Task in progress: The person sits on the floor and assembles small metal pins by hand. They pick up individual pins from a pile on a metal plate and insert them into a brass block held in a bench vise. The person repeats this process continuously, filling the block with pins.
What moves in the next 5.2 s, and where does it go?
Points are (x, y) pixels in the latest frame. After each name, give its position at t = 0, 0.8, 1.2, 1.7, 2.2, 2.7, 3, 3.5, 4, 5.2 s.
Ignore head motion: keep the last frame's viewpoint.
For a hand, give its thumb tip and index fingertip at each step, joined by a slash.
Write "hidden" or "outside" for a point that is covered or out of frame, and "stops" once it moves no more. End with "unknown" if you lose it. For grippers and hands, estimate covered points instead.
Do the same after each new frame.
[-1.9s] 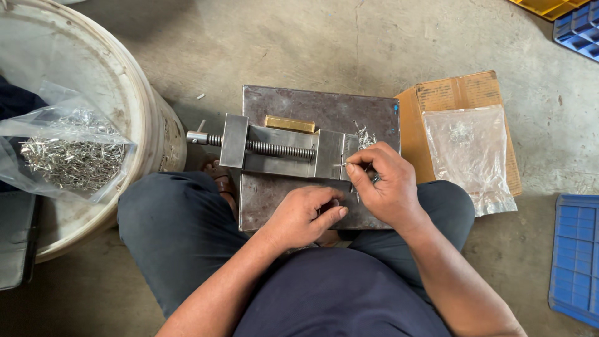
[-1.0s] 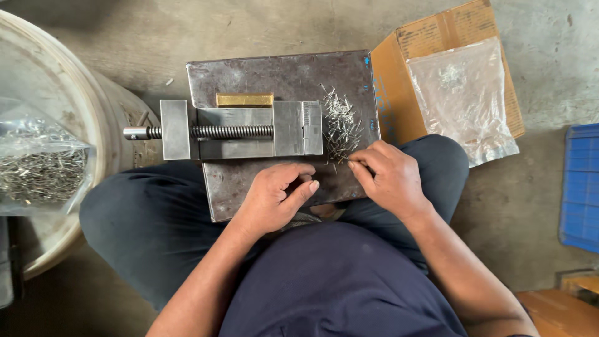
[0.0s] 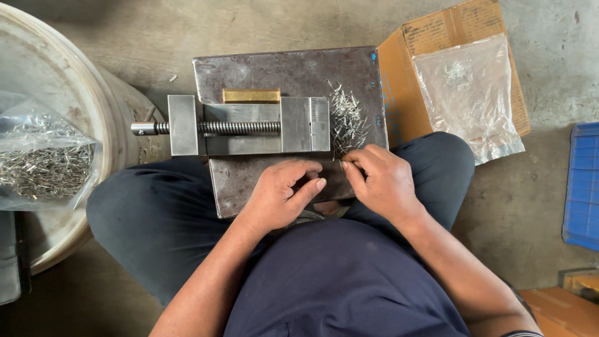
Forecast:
small metal pin: hidden hidden hidden (334, 180) (326, 159) (312, 145) hidden hidden hidden hidden
small metal pin: hidden hidden hidden hidden hidden hidden hidden (354, 158) (325, 193) (312, 141)
left hand: (321, 184)/(318, 169) (320, 185)/(317, 171) (321, 185)/(318, 171) (324, 187)/(321, 177) (317, 186)/(316, 175) (318, 193)/(315, 180) (314, 187)/(312, 173) (317, 187)/(314, 174) (319, 196)/(316, 192) (317, 201)/(314, 187)
right hand: (346, 163)/(348, 161) (351, 164)/(352, 159) (348, 164)/(350, 163) (343, 179)/(341, 180) (334, 159)/(337, 156) (322, 148)/(322, 141) (365, 151)/(364, 143) (359, 166)/(360, 162) (337, 190)/(335, 191) (318, 141)/(320, 135)

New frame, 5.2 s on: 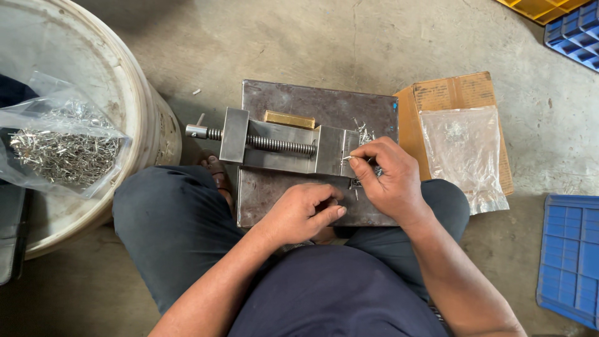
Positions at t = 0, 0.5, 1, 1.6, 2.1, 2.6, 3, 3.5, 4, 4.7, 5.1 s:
small metal pin: hidden hidden hidden hidden hidden (344, 201) (346, 202) (348, 158) hidden hidden hidden
right hand: (353, 159)/(355, 154) (370, 170)/(371, 162) (359, 193)/(358, 182) (360, 193)/(361, 185) (351, 193)/(350, 188) (357, 200)/(353, 199) (352, 201)/(356, 197) (353, 159)/(357, 156) (366, 168)/(366, 160) (354, 188)/(356, 187) (354, 201)/(351, 201)

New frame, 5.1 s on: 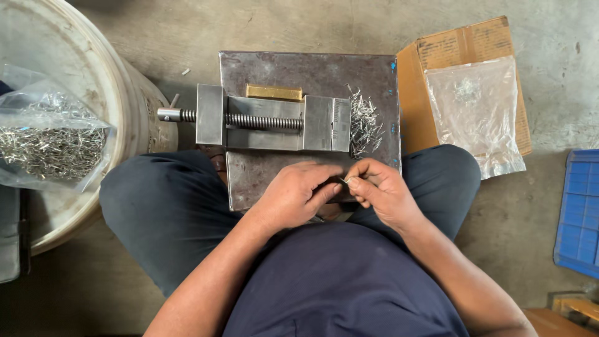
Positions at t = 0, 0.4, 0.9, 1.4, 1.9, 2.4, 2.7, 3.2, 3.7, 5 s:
small metal pin: (343, 181) (340, 182) (336, 130) (333, 128) hidden hidden hidden hidden hidden hidden
left hand: (339, 188)/(340, 171) (337, 188)/(331, 185) (334, 192)/(331, 180) (336, 192)/(332, 179) (335, 186)/(333, 172) (335, 182)/(333, 169) (334, 184)/(332, 171) (333, 186)/(330, 173) (336, 188)/(334, 172) (338, 186)/(335, 186)
right hand: (353, 179)/(351, 180) (346, 180)/(348, 174) (344, 130)/(346, 125) (350, 138)/(344, 128) (368, 164)/(368, 151) (371, 167)/(368, 157) (365, 169)/(365, 161) (353, 170)/(355, 164) (361, 166)/(361, 166) (362, 167)/(365, 161)

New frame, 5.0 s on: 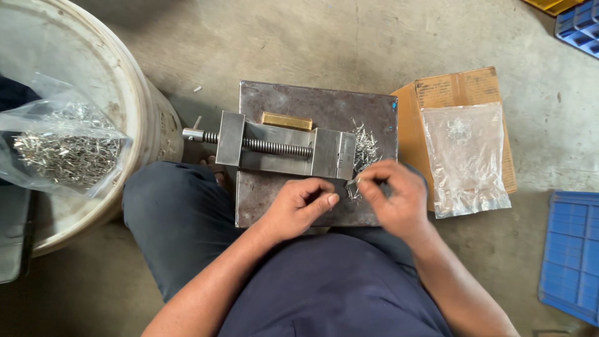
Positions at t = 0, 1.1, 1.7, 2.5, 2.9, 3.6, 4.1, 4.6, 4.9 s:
small metal pin: (353, 182) (339, 154) hidden hidden hidden hidden hidden hidden hidden
small metal pin: hidden hidden hidden (354, 192) (340, 198) (339, 168) (336, 164) hidden hidden
left hand: (337, 200)/(334, 199) (336, 205)/(336, 197) (332, 196)/(331, 189) (337, 200)/(336, 185) (338, 204)/(336, 200) (334, 206)/(334, 192) (334, 202)/(335, 191) (332, 196)/(332, 186) (334, 197)/(333, 187)
right hand: (359, 182)/(362, 178) (347, 163)/(347, 154) (368, 194)/(367, 188) (360, 198)/(361, 195) (351, 197)/(347, 197) (347, 171)/(351, 167) (344, 167)/(345, 158) (367, 190)/(367, 182) (361, 186)/(362, 185)

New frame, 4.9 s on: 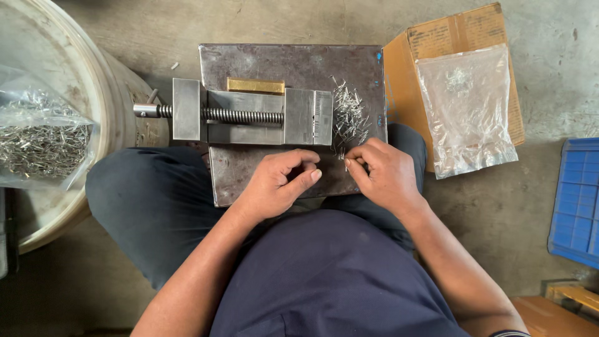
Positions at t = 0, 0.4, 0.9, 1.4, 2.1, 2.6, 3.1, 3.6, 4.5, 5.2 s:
small metal pin: (346, 166) (343, 163) (328, 172) (321, 137) hidden hidden hidden hidden hidden hidden
small metal pin: hidden hidden hidden hidden hidden hidden hidden hidden (325, 171) (322, 137)
left hand: (318, 174)/(317, 163) (328, 182)/(325, 166) (327, 181)/(317, 180) (322, 184)/(321, 169) (320, 180)/(320, 166) (318, 176)/(317, 163) (319, 175)/(318, 163) (323, 178)/(321, 165) (321, 178)/(320, 176) (320, 181)/(320, 172)
right hand: (348, 160)/(350, 158) (347, 158)/(350, 155) (336, 172)/(335, 168) (330, 140)/(332, 134) (348, 143)/(346, 133) (352, 160)/(352, 152) (348, 156)/(351, 151) (348, 159)/(352, 158) (332, 173)/(333, 170) (328, 134)/(333, 131)

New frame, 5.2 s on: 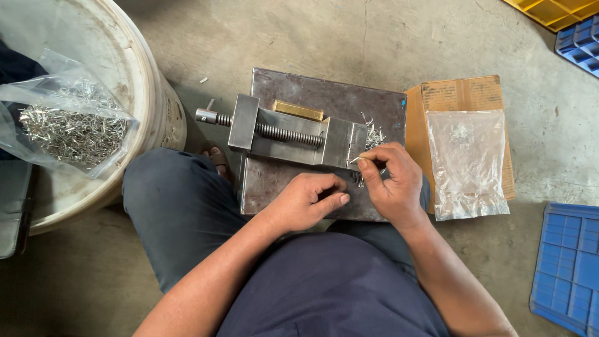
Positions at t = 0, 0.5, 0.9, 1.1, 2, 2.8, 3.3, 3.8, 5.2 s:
small metal pin: hidden hidden hidden hidden (358, 190) (348, 200) (363, 171) (354, 153) hidden
small metal pin: hidden hidden hidden hidden (358, 190) (345, 200) (343, 192) (344, 193) (354, 150)
left hand: (347, 200)/(346, 192) (348, 201)/(346, 193) (347, 198)/(345, 190) (345, 195)/(342, 187) (349, 202)/(351, 180) (346, 207)/(337, 206) (343, 198)/(335, 203) (343, 198)/(336, 204) (341, 200)/(344, 186)
right hand: (361, 159)/(365, 156) (358, 158)/(364, 155) (365, 161)/(369, 154) (376, 177)/(376, 169) (372, 190)/(367, 191) (353, 204)/(353, 200) (368, 172)/(371, 168) (359, 155)/(362, 150) (360, 152)/(364, 146)

